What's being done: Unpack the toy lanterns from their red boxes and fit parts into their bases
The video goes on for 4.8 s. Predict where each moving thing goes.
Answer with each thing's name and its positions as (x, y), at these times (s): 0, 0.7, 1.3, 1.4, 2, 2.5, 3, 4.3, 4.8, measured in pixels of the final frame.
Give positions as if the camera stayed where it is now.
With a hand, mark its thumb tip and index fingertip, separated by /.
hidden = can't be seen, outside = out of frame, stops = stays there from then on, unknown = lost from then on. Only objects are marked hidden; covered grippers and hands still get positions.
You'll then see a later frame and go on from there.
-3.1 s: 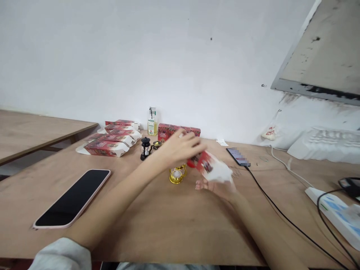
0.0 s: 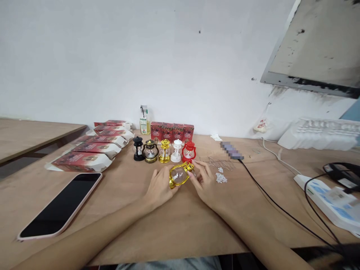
gold toy lantern: (181, 175) (184, 182) (182, 179) (181, 178) (181, 181) (178, 175) (178, 175) (178, 175) (181, 179)
left hand: (176, 184)/(176, 169) (185, 194)/(180, 176) (185, 189)/(177, 176) (184, 188)/(177, 175) (185, 191)/(177, 176) (183, 183)/(173, 173) (183, 183)/(173, 174) (182, 184)/(173, 174) (181, 187)/(177, 173)
right hand: (191, 174)/(190, 163) (190, 169)/(191, 180) (195, 167)/(198, 174) (195, 168)/(198, 174) (195, 169)/(196, 177) (223, 150)/(219, 150) (216, 154)/(211, 156) (202, 150)/(200, 150) (183, 175)/(180, 171)

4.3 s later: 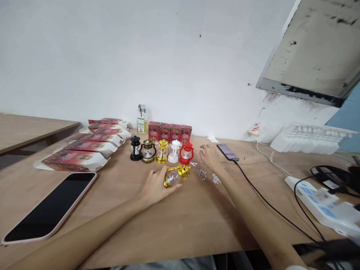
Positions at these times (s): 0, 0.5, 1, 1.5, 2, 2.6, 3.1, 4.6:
gold toy lantern: (176, 175) (179, 179) (181, 176) (180, 178) (181, 177) (202, 159) (205, 156) (178, 185)
small white battery cover: hidden hidden (175, 176) (173, 179) (173, 179) (194, 156) (200, 152) (181, 185)
left hand: (180, 184)/(170, 175) (179, 187)/(174, 173) (177, 184)/(174, 170) (170, 176)/(171, 182) (170, 176)/(171, 182) (178, 173)/(175, 176) (193, 164)/(196, 166) (178, 191)/(179, 178)
right hand: (200, 152)/(198, 152) (181, 176)/(178, 172) (189, 164)/(184, 168) (189, 166)/(184, 169) (190, 165)/(185, 169) (212, 154)/(207, 157) (214, 153)/(210, 156) (173, 196)/(178, 183)

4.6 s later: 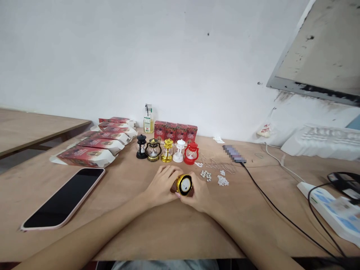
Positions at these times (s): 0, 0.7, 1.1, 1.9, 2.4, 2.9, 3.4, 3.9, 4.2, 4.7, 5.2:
gold toy lantern: (182, 184) (176, 177) (177, 177) (177, 178) stops
small white battery cover: (186, 184) (181, 177) (182, 178) (183, 178) (183, 179) (183, 176) (184, 177) stops
left hand: (182, 191)/(184, 178) (177, 181)/(177, 169) (176, 178)/(175, 169) (182, 186)/(176, 173) (182, 188)/(176, 174) (182, 185)/(176, 172) (182, 185)/(177, 173) (184, 187)/(178, 172) (184, 187)/(178, 173) (180, 186)/(177, 174) (179, 185)/(177, 174)
right hand: (177, 195)/(183, 183) (179, 190)/(189, 176) (181, 187)/(189, 176) (180, 187)/(187, 175) (179, 189)/(189, 178) (180, 186)/(188, 179) (182, 186)/(188, 179) (180, 187)/(187, 175) (180, 187)/(186, 176) stops

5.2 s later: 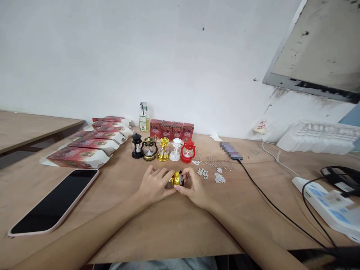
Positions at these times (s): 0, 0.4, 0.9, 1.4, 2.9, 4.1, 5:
small white battery cover: (182, 178) (182, 177) (191, 165) hidden hidden hidden hidden
right hand: (176, 186)/(182, 177) (176, 186)/(182, 177) (193, 163)/(194, 165) (212, 165)/(215, 166) (180, 183)/(183, 184) (180, 182)/(181, 181) (181, 179)/(179, 180)

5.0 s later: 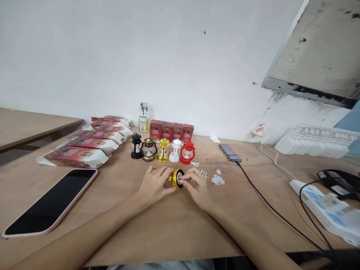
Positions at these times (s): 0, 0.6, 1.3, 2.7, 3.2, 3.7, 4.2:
left hand: (175, 183)/(173, 175) (176, 184)/(172, 174) (170, 177)/(172, 169) (164, 177)/(171, 170) stops
right hand: (181, 180)/(179, 181) (186, 177)/(183, 178) (180, 181)/(177, 186) (201, 174)/(201, 174) (208, 174)/(202, 174) (205, 171)/(201, 172) (200, 164)/(201, 170)

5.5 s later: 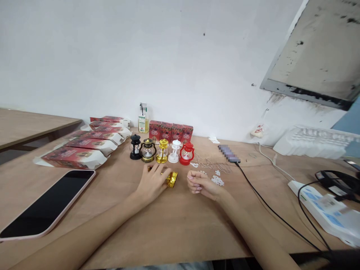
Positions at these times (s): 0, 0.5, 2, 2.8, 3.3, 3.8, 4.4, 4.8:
gold toy lantern: (169, 178) (171, 175) (135, 150) (133, 158) stops
red lantern box: (187, 135) (187, 135) (187, 135) (187, 135) (187, 135) (187, 134) (190, 136) (197, 137)
left hand: (163, 179)/(171, 171) (177, 183)/(170, 170) (138, 162)/(146, 161) (177, 200)/(181, 198) (185, 202)/(192, 197) stops
right hand: (189, 180)/(194, 182) (212, 176)/(212, 178) (170, 213)/(176, 207) (178, 196)/(186, 199) (195, 142)/(196, 134) (189, 136)/(190, 123) (191, 136)/(196, 130) (199, 137)/(202, 126)

